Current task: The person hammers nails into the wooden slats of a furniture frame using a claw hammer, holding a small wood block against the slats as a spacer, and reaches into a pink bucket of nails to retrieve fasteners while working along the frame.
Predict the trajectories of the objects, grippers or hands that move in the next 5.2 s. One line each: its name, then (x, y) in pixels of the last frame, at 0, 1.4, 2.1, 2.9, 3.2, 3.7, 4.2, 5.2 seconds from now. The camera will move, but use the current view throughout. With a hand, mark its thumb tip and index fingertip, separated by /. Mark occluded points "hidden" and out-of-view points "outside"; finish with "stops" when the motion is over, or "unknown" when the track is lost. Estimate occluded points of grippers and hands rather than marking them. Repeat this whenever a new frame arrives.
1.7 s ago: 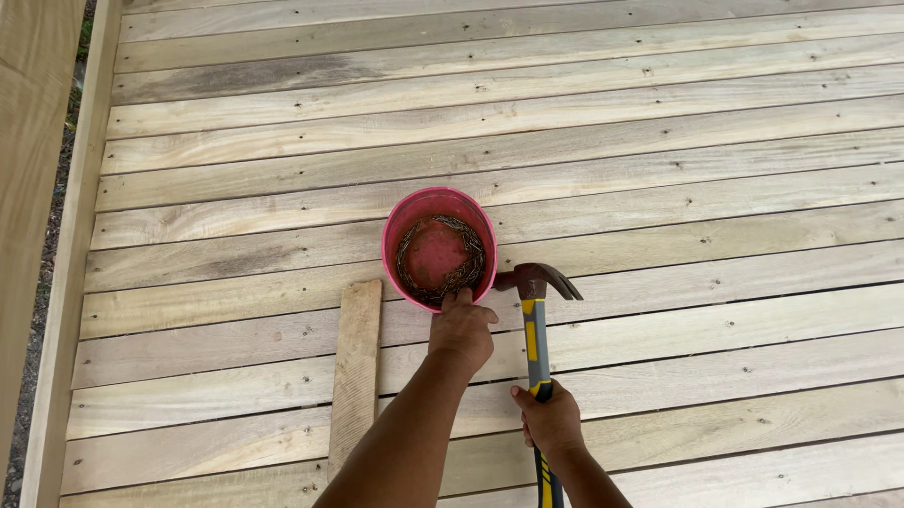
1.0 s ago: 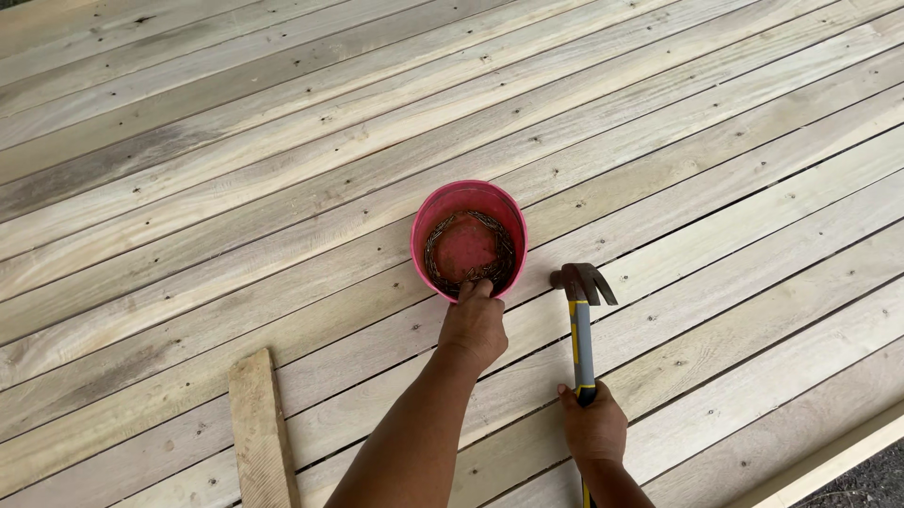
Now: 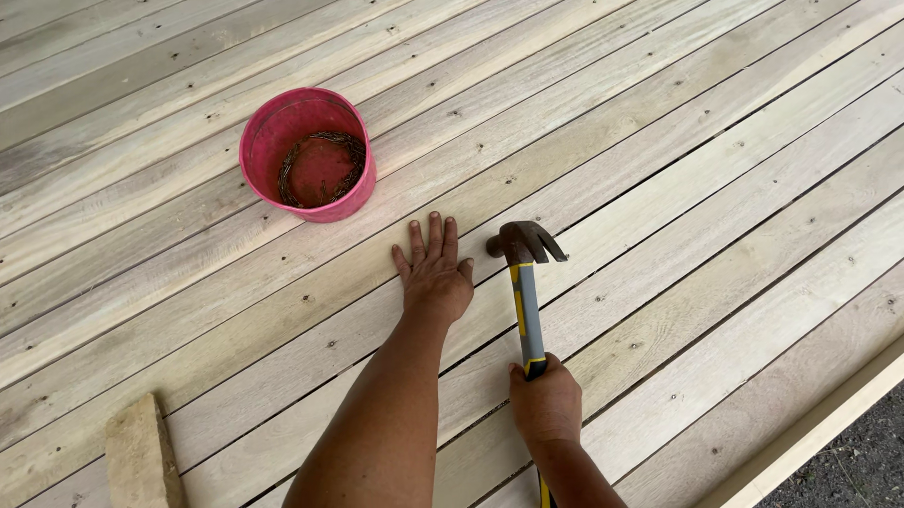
claw hammer with yellow and grey handle: (533, 343) (535, 303) (527, 305) (535, 290) (571, 302) (582, 290) (583, 293) (551, 244)
left hand: (467, 258)/(445, 218) (468, 240)/(441, 200) (492, 235)/(469, 193) stops
right hand: (510, 363)/(524, 374) (515, 304)/(533, 328) (510, 304)/(532, 304) (527, 283)/(539, 291) (563, 304)/(577, 310) (570, 296)/(584, 304) (569, 296)/(576, 310) (536, 252)/(546, 268)

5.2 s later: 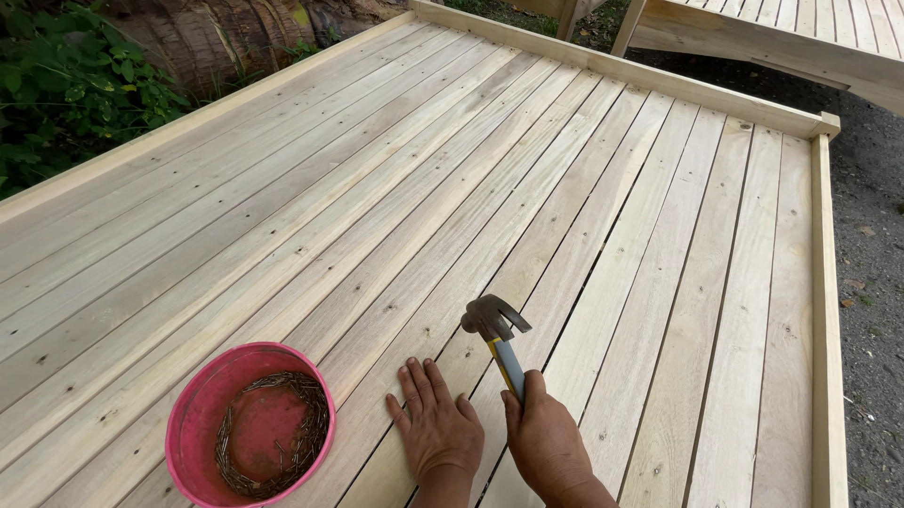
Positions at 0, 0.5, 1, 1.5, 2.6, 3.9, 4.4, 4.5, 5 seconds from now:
claw hammer with yellow and grey handle: (517, 384) (510, 402) (531, 437) (538, 466) (600, 475) (609, 457) (598, 453) (597, 468) (671, 488)
right hand: (508, 398)/(523, 409) (506, 409)/(524, 418) (524, 449)/(541, 455) outside outside (598, 489)/outside (588, 489)/outside (587, 497)/outside outside

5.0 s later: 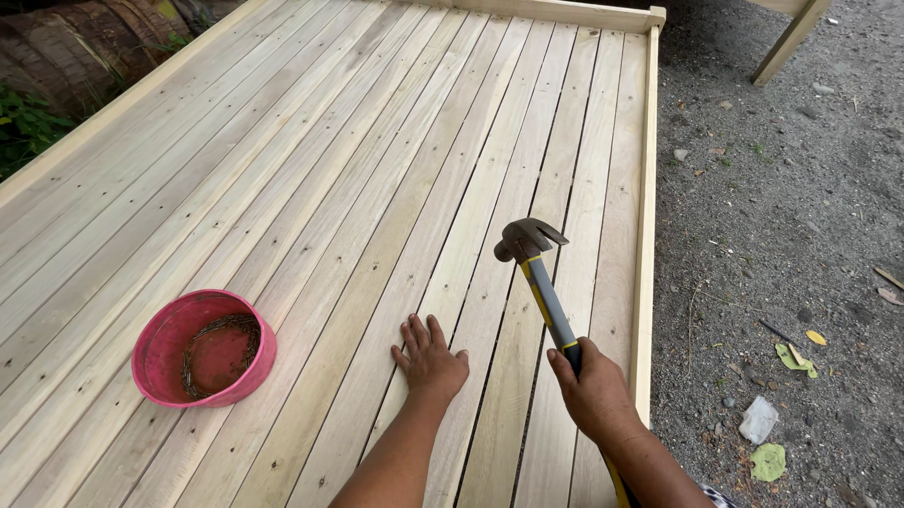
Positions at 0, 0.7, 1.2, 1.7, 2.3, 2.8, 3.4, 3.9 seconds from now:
claw hammer with yellow and grey handle: (561, 330) (528, 347) (512, 366) (450, 426) (431, 457) (428, 462) (425, 468) outside
left hand: (462, 354)/(427, 318) (460, 365)/(448, 326) (443, 373)/(437, 330) (364, 435)/(361, 386) (346, 471)/(349, 420) (371, 487)/(346, 429) (365, 501)/(333, 432) (358, 501)/(364, 417)
right hand: (551, 354)/(570, 373) (523, 367)/(540, 379) (504, 399)/(523, 408) (469, 466)/(491, 453) (459, 496)/(477, 474) (452, 500)/(477, 477) (453, 490)/(473, 465) outside

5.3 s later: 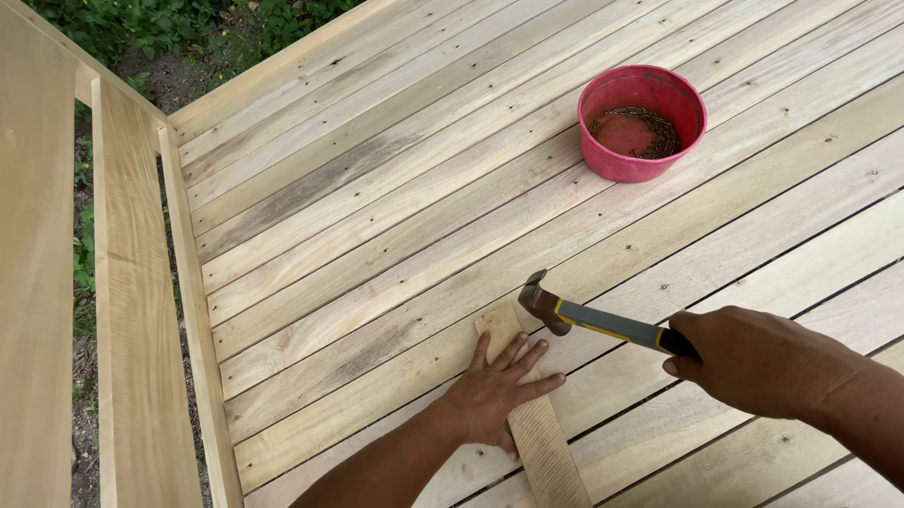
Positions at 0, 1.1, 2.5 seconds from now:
claw hammer with yellow and grey handle: (643, 334) outside outside
wood block: (534, 416) outside outside
left hand: (511, 467)/(563, 379) outside/(860, 190) outside
right hand: (669, 366)/(699, 369) outside outside

